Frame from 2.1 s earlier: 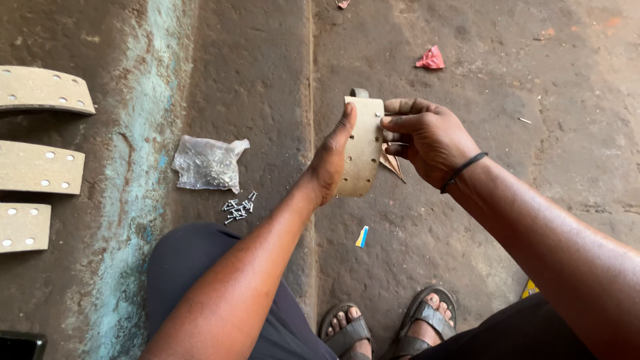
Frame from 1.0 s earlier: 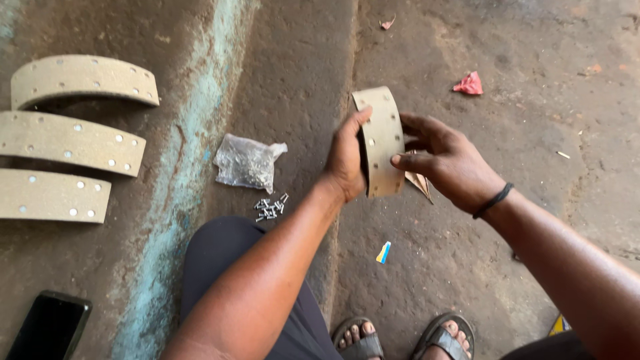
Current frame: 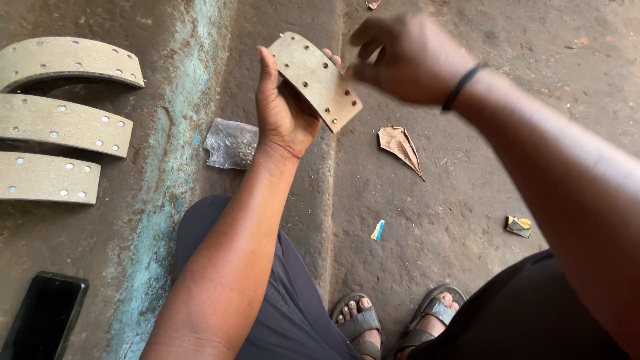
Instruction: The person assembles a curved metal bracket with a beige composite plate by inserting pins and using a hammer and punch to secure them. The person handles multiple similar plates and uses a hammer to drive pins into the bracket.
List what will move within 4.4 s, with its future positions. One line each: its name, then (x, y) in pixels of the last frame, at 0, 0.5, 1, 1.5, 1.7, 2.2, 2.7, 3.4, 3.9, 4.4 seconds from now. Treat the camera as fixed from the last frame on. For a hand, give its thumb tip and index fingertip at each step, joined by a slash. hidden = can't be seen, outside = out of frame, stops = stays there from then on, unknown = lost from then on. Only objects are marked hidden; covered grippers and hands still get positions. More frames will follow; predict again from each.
curved metal brake shoe with beige lining: (314, 82) (333, 97) (359, 124) (354, 120) (349, 119) (353, 121) (361, 136) (352, 132) (339, 109) (342, 112)
left hand: (255, 51)/(307, 41) (286, 58)/(331, 60) (344, 82)/(369, 93) (336, 75)/(359, 85) (335, 75)/(357, 84) (340, 77)/(359, 87) (357, 91)/(379, 91) (338, 80)/(362, 82) (319, 71)/(338, 72) (322, 75)/(339, 75)
right hand: (354, 70)/(359, 45) (410, 8)/(407, 7) (393, 82)/(398, 66) (400, 82)/(405, 58) (424, 53)/(437, 31) (395, 60)/(405, 27) (343, 88)/outside (364, 143)/(330, 79) (436, 71)/outside (480, 32)/outside

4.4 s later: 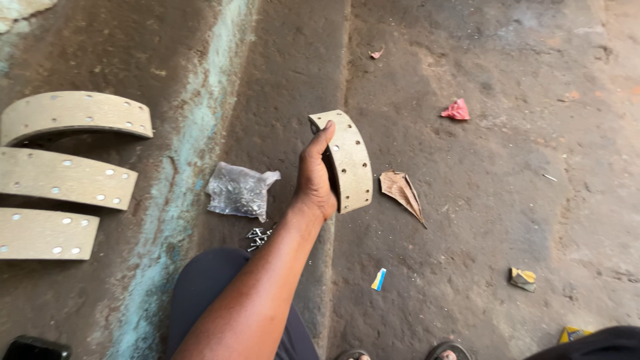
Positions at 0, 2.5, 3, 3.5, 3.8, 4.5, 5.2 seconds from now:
curved metal brake shoe with beige lining: (347, 161) (360, 164) (364, 164) (363, 164) (359, 163) (363, 172) (363, 165)
left hand: (329, 126)/(346, 125) (353, 123)/(370, 131) (365, 134)/(376, 144) (359, 129)/(374, 140) (355, 125)/(370, 134) (356, 134)/(376, 147) (344, 135)/(368, 143)

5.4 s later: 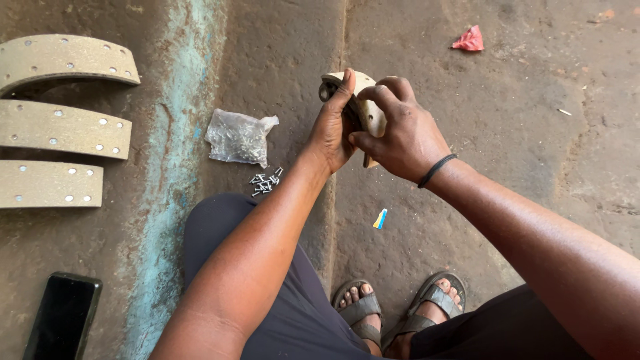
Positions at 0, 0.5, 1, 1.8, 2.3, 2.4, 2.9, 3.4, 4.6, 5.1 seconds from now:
curved metal brake shoe with beige lining: (362, 106) (366, 96) (373, 87) (354, 104) (356, 108) (356, 107) (360, 106) (385, 94) (403, 20) (245, 88)
left hand: (343, 73)/(371, 82) (347, 74)/(378, 86) (354, 79)/(371, 82) (332, 90)/(359, 79) (335, 90)/(363, 81) (335, 89)/(364, 80) (341, 88)/(370, 82) (342, 76)/(369, 75) outside unknown
right hand: (354, 141)/(364, 95) (369, 130)/(368, 85) (380, 112)/(383, 65) (364, 128)/(367, 87) (357, 147)/(358, 100) (357, 148)/(356, 103) (356, 142)/(361, 100) (381, 105)/(403, 70) (396, 37)/outside (254, 93)/(245, 77)

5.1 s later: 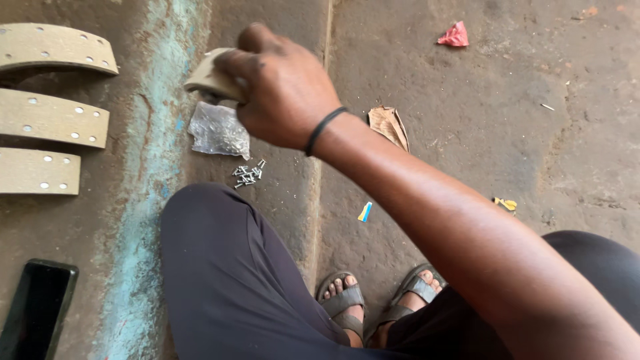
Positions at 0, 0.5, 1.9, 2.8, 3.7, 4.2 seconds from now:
curved metal brake shoe with beige lining: (220, 78) (213, 121) (294, 56) (411, 61) (404, 63) (394, 93)
steel double gear with thin rod: hidden hidden (22, 184) (379, 177) (368, 176) (370, 179)
right hand: (229, 83)/(219, 67) (235, 132)/(218, 117) (309, 73)/(300, 44) (422, 81)/(421, 41) (419, 78)/(422, 50) (396, 113)/(420, 86)

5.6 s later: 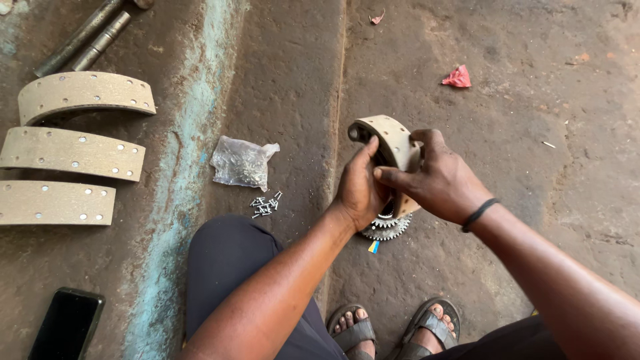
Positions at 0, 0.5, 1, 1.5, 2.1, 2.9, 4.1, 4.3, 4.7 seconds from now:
curved metal brake shoe with beige lining: (394, 152) (444, 112) (438, 111) (452, 107) (467, 100) (446, 143) (390, 175) (390, 174) (370, 143)
metal-handled hammer: (90, 30) (90, 30) (113, 5) (115, 15) (184, 32) (427, 222) (404, 227) stops
steel punch: (101, 42) (101, 42) (107, 28) (112, 43) (293, 148) (427, 227) (416, 240) stops
left hand: (372, 136)/(406, 139) (166, 7)/(168, 10) (126, 33)/(114, 33) (147, 45)/(124, 36) (199, 11)/(188, 11) (433, 246)/(413, 228) (407, 163)/(404, 158) (407, 171)/(406, 175) (387, 121)/(391, 129)
right hand: (385, 173)/(421, 135) (438, 134)/(478, 90) (431, 132)/(470, 87) (444, 131)/(490, 83) (463, 121)/(510, 77) (442, 160)/(479, 133) (437, 174)/(431, 180) (442, 202)/(441, 206) (416, 211)/(420, 210)

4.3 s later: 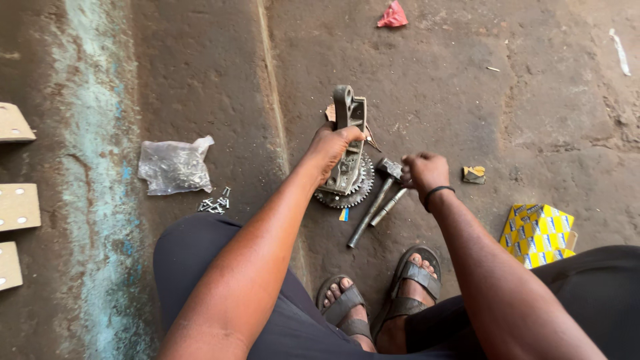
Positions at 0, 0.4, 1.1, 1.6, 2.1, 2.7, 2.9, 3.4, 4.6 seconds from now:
curved metal brake shoe with beige lining: (344, 140) (314, 113) (326, 110) (330, 111) (318, 108) (325, 114) (327, 116) (337, 121) (351, 144)
left hand: (360, 134)/(361, 137) (325, 85)/(332, 93) (293, 62)/(361, 80) (299, 64)/(355, 85) (290, 57)/(340, 80) (313, 68)/(340, 91) (316, 68)/(341, 93) (344, 81)/(349, 104) (373, 123)/(365, 126)
right hand: (404, 155)/(404, 159) (381, 170)/(384, 168) (238, 191)/(242, 187) (231, 186)/(240, 185) (356, 116)/(352, 116) (360, 97)/(357, 100) (357, 99)/(357, 105) (371, 114)/(367, 117) (366, 155)/(358, 146)

